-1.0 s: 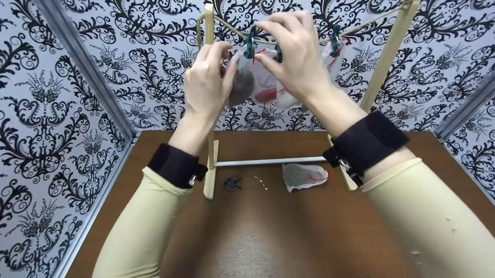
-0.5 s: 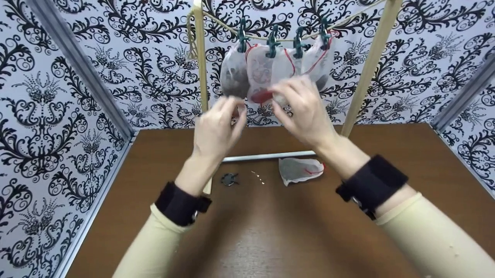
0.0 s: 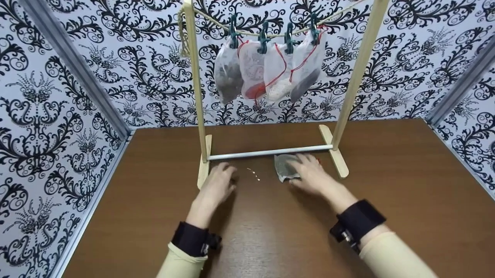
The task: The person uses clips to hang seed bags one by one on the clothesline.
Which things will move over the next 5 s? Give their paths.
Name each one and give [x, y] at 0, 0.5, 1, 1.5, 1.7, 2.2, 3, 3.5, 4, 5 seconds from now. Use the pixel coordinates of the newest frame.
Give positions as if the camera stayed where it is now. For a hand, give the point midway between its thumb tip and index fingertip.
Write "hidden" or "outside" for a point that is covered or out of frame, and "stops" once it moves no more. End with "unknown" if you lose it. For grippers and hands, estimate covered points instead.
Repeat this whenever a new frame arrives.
white mesh bag of green seeds: [294, 167] [281, 185] [276, 190] [274, 191] [276, 193] [279, 193] [276, 189] [274, 188] [276, 174] [329, 93]
dark green clip: [228, 181] [232, 185] [248, 188] [248, 184] [268, 187] [279, 189] [316, 180] [318, 178] [323, 161] [366, 17]
left hand: [236, 178] [231, 188] [246, 189] [253, 187] [271, 188] [282, 191] [297, 198] [292, 195] [287, 174] [332, 77]
right hand: [289, 173] [283, 201] [277, 209] [279, 198] [283, 188] [290, 190] [326, 183] [330, 179] [338, 161] [375, 19]

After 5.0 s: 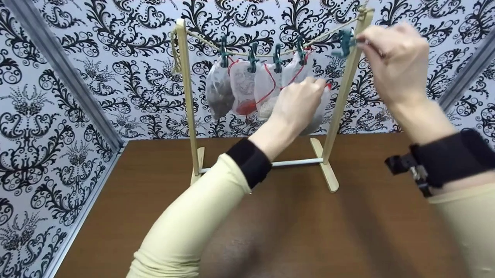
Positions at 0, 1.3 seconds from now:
white mesh bag of green seeds: [316, 110] [319, 71]
left hand: [319, 95] [329, 41]
right hand: [356, 43] [347, 32]

